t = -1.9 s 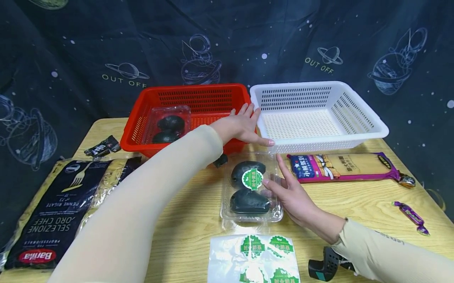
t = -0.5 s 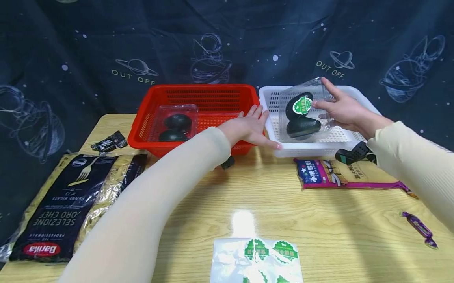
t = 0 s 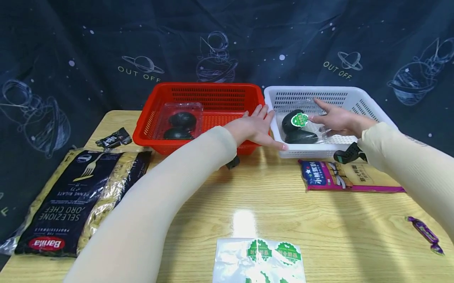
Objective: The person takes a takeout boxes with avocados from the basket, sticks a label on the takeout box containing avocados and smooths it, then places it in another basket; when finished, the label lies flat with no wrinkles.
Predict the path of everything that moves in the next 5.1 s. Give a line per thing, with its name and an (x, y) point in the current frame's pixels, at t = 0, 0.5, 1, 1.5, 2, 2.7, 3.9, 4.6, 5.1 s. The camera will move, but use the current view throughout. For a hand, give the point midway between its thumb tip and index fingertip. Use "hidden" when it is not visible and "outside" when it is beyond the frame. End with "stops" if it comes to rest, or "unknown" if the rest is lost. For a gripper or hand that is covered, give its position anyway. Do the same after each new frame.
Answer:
right hand: (303, 107) (304, 117) (302, 126) (300, 129) (299, 129) (299, 128) (222, 118) (183, 130) (171, 117)

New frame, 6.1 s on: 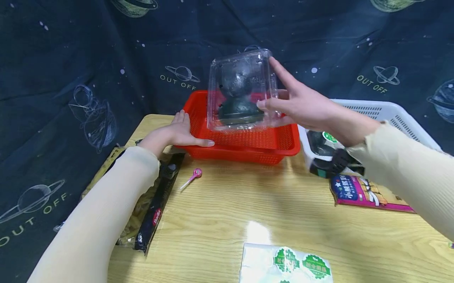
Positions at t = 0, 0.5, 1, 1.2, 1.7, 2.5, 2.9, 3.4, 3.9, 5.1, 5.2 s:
clear plastic box of avocados: (242, 90) (297, 197) (290, 201) (291, 201) (290, 200) (286, 199) (289, 202) (293, 197) (292, 200) stops
left hand: (193, 128) (193, 129) (194, 127) (203, 124) (268, 195) (262, 192) (262, 188) (254, 187) (256, 193) (268, 194) (269, 195)
right hand: (255, 85) (310, 189) (304, 195) (304, 195) (304, 196) (301, 177) (294, 175) (305, 179) (310, 197) unknown

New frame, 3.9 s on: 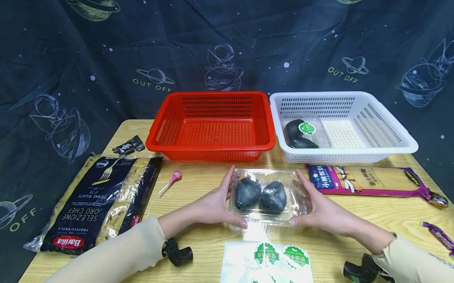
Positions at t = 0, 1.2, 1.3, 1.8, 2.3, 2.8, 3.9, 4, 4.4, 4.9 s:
round green label sticker: (267, 254) (267, 254) (267, 254) (267, 254) (267, 254) (267, 254) (271, 259) (272, 258) (278, 225) (274, 190)
left hand: (233, 191) (244, 192) (245, 192) (243, 251) (245, 256) (249, 253) (249, 254) (249, 254) (244, 248) (224, 217)

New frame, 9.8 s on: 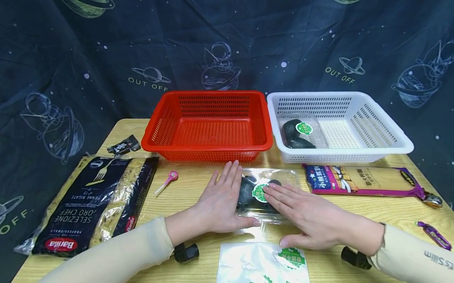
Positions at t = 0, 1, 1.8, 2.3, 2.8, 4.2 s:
right hand: (264, 218) (247, 210) unknown

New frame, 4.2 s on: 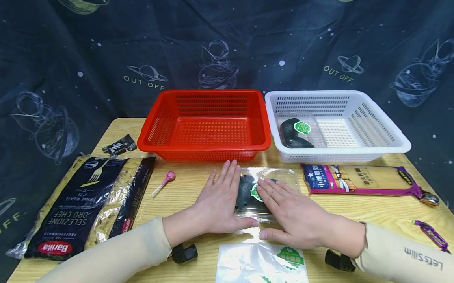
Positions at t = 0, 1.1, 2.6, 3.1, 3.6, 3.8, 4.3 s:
right hand: (250, 210) (239, 210) (257, 208) (236, 216) (232, 210) (240, 209) (256, 209)

